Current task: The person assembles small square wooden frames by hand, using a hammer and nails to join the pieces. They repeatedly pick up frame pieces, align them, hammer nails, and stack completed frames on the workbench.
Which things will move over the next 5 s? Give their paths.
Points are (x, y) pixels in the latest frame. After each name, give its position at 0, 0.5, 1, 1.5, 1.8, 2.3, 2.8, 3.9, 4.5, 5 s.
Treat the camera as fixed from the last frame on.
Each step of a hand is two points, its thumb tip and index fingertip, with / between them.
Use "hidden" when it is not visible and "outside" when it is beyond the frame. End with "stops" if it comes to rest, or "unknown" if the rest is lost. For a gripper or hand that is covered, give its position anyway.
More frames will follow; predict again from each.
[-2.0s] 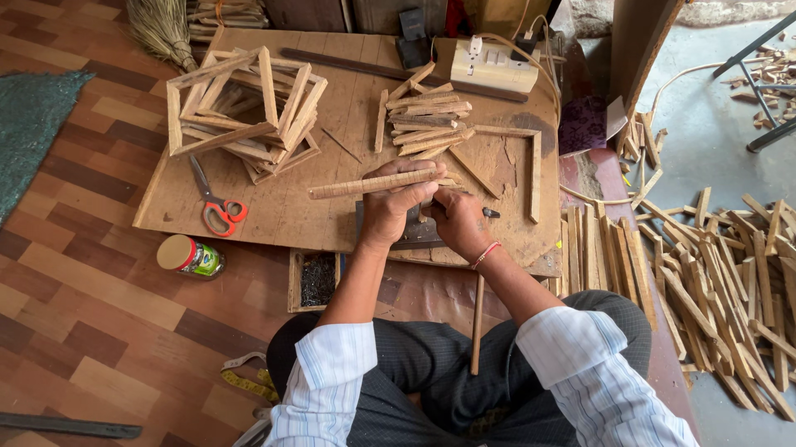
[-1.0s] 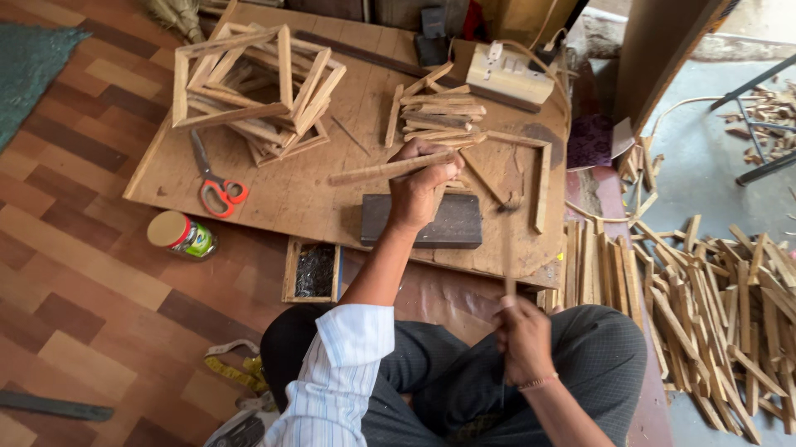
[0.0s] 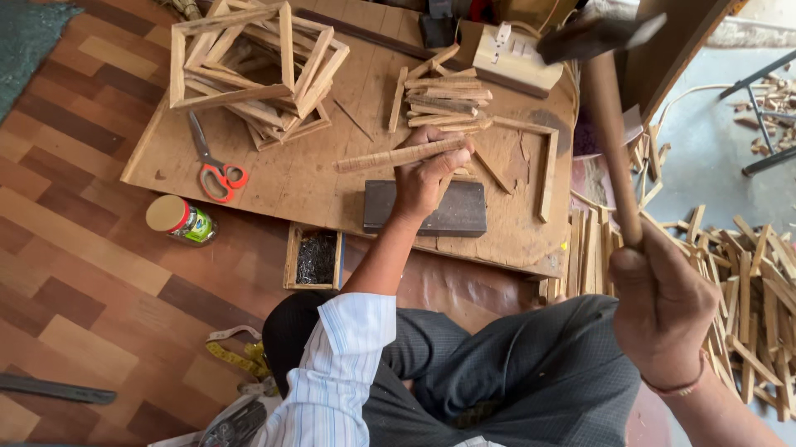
small hammer with wooden handle: (613, 155) (557, 181) (527, 280) (501, 284) (501, 284) (501, 284) (501, 284) (501, 284) (501, 284) (554, 216)
L-shaped wooden frame piece: (404, 155) (405, 155) (430, 132) (432, 135) (443, 125) (427, 139) (416, 143) (416, 147) (416, 145) (420, 139)
L-shaped wooden frame piece: (551, 140) (551, 140) (551, 140) (563, 137) (590, 107) (452, 203) (452, 203) (458, 203) stops
left hand: (460, 154)/(459, 149) (459, 159)/(458, 146) (441, 140)/(454, 134) (412, 144)/(432, 118) (420, 139)/(425, 128) (384, 142)/(388, 132) (453, 165)/(445, 157) (470, 159)/(471, 142) (472, 158)/(471, 147) (476, 151)/(473, 142)
right hand: (627, 243)/(630, 211) (591, 248)/(596, 223) (514, 292)/(502, 295) (563, 187)/(567, 186) (629, 137)/(635, 136) (476, 156)/(487, 140) (469, 154)/(473, 139) (456, 174)/(459, 172) (454, 186)/(462, 175) (536, 263)/(525, 256)

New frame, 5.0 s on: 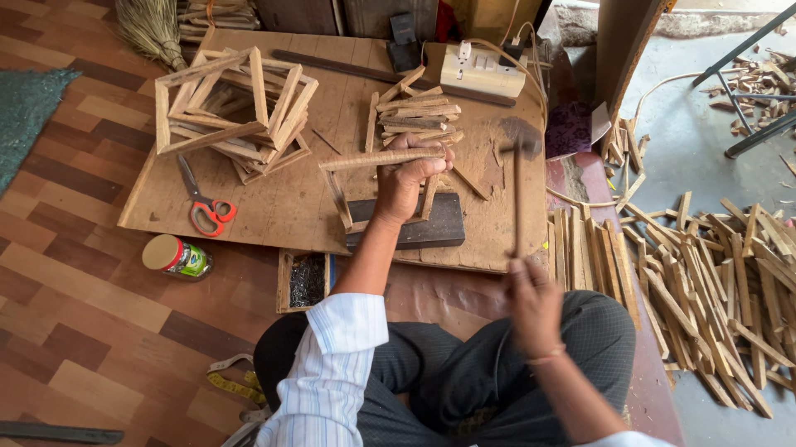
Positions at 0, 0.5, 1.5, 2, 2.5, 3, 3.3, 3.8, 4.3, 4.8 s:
small hammer with wooden handle: (517, 217) (505, 183) (517, 176) (522, 252) (482, 278) stops
L-shaped wooden frame piece: (383, 158) (385, 162) (384, 166) (375, 163) (385, 145) (387, 226) (358, 206) (351, 203) (351, 212) (351, 212)
L-shaped wooden frame piece: (425, 214) (420, 215) (422, 214) (371, 234) (467, 209) (390, 162) (381, 157) (373, 158) (377, 162) (380, 162)
left hand: (437, 163)/(434, 155) (440, 160)/(433, 158) (438, 163)/(432, 157) (445, 175)/(441, 178) (362, 140)/(381, 128) (420, 172)/(424, 154) (409, 169)/(413, 151) (408, 170)/(408, 156) (432, 169)/(432, 156) (430, 168)/(430, 153)
right hand: (515, 265)/(505, 259) (554, 235)/(547, 212) (549, 241)/(549, 219) (522, 276)/(510, 275) (469, 220)/(477, 196) (430, 196)/(437, 179) (428, 194)/(432, 182) (427, 191)/(432, 182) (427, 179)/(434, 172) (425, 179)/(430, 172)

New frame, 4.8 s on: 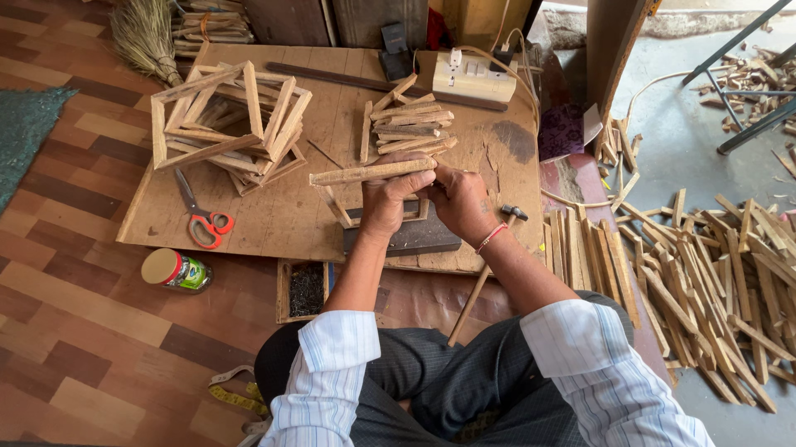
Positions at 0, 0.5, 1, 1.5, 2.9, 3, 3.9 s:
small hammer with wooden handle: (481, 278) (487, 267) (502, 189) (501, 189) (501, 230) stops
L-shaped wooden frame piece: (348, 221) (357, 229) (357, 240) (359, 239) (221, 182) (188, 167) (188, 125)
L-shaped wooden frame piece: (373, 171) (376, 170) (383, 174) (382, 178) (228, 67) (182, 58) (230, 64)
left hand: (424, 175)/(424, 160) (430, 167)/(423, 164) (435, 163)/(430, 161) (436, 161)/(432, 159) (329, 140)/(307, 103) (279, 116)/(258, 83) (283, 129)/(259, 92)
right hand: (420, 186)/(425, 178) (475, 279)/(470, 289) (563, 253)/(559, 232) (562, 252)/(556, 224) (498, 252)/(494, 254) (494, 253)/(490, 255) (490, 255)/(490, 251)

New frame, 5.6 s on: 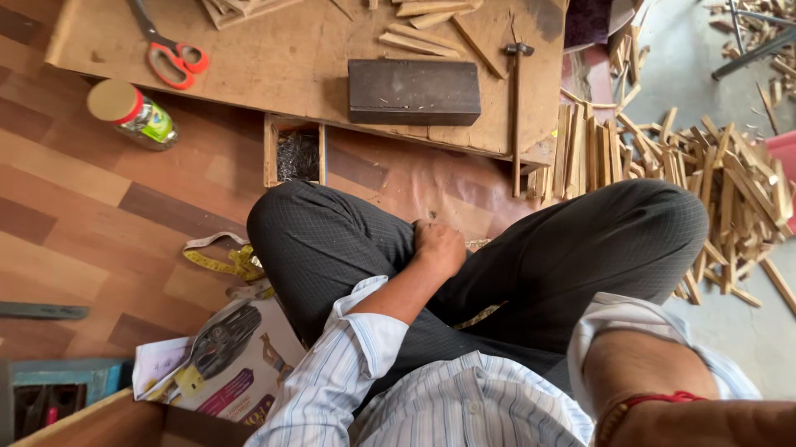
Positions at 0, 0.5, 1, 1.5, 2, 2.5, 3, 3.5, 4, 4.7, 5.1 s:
stack of wooden frames: outside outside outside outside outside outside outside outside outside (389, 15) (421, 64)
dark rectangular metal block: (413, 91) (413, 91) (413, 91) (413, 91) (413, 91) (413, 91) (413, 91) (425, 42) (435, 3) stops
left hand: (454, 244)/(451, 245) (459, 254)/(458, 258) (457, 256)/(459, 256) (274, 173)/(260, 186) (224, 124)/(222, 135) outside outside outside outside (321, 64)/outside (363, 89)/(338, 18)

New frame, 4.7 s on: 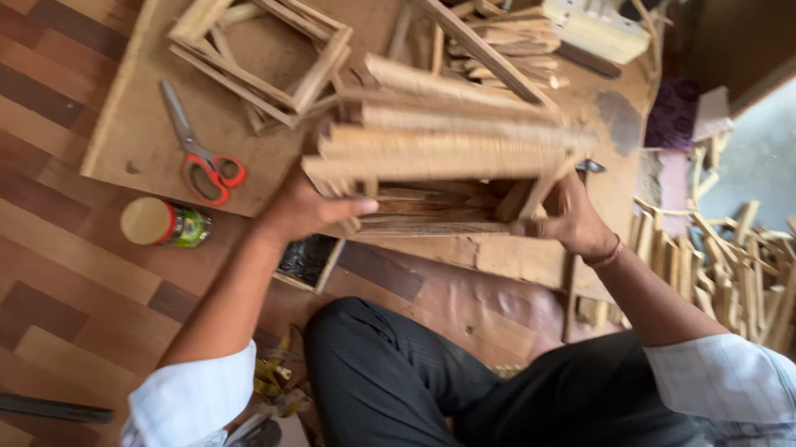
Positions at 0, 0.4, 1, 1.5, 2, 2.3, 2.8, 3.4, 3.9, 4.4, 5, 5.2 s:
stack of wooden frames: (445, 151) (475, 192) (499, 203) (498, 206) (494, 204) (506, 205) (500, 207) (512, 217) (514, 223) (511, 233) (510, 228) (511, 226)
single rectangular wooden frame: (479, 62) (479, 62) (479, 62) (479, 62) (479, 62) (479, 62) (479, 62) (479, 62) (479, 62) (495, 110) (484, 146) (501, 153)
left hand: (365, 206)/(344, 123) (409, 235)/(387, 138) (436, 187)/(436, 149) (443, 178)/(435, 149) (446, 171)/(437, 151) (451, 169)/(442, 165) (411, 153)/(418, 156) (428, 161)/(425, 186) (432, 161)/(458, 184) (466, 71)/(452, 45) (408, 187)/(423, 169) (412, 167)/(426, 152)
right hand: (508, 227)/(505, 189) (513, 252)/(529, 184) (543, 223)/(579, 186) (551, 216)/(594, 201) (552, 207)/(574, 194) (563, 200)/(588, 179) (559, 197)/(579, 172) (561, 235)/(581, 171) (558, 260)/(602, 162) (558, 272)/(610, 180) (553, 263)/(601, 176) (556, 264)/(601, 171)

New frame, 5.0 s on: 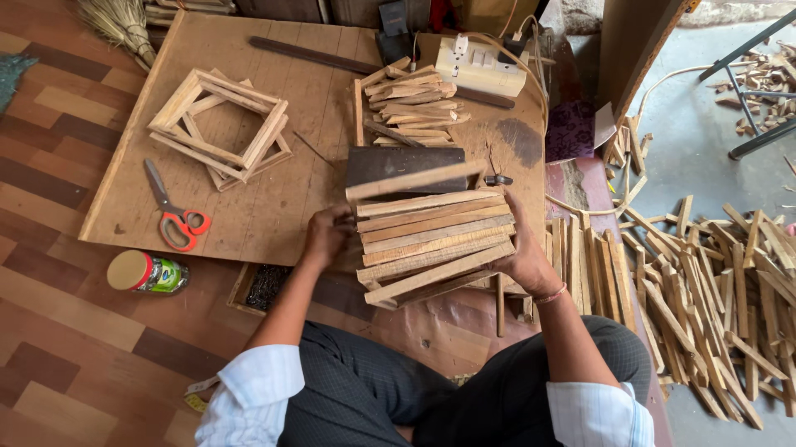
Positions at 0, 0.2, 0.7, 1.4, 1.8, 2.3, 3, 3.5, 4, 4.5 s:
stack of wooden frames: (435, 242) (434, 239) (434, 234) (431, 215) (432, 202) (421, 213) (416, 213) (418, 210) (384, 203) (389, 198)
single rectangular wooden frame: (415, 180) (420, 182) (421, 185) (421, 171) (429, 155) (418, 173) (415, 173) hidden hidden hidden
left hand: (352, 221)/(364, 205) (340, 200)/(355, 188) (344, 209)/(354, 189) (396, 268)/(342, 187) (384, 265)/(342, 169) (371, 269)/(349, 181) (358, 260)/(350, 183) (356, 256)/(340, 177) (319, 199)/(328, 203) (320, 195)/(334, 193)
right hand: (476, 267)/(503, 188) (479, 267)/(500, 183) (484, 256)/(496, 176) (475, 255)/(496, 169) (475, 263)/(501, 170) (463, 262)/(490, 175) (455, 272)/(456, 204) (462, 263)/(460, 199) (441, 182)/(435, 182) (460, 211)/(452, 212)

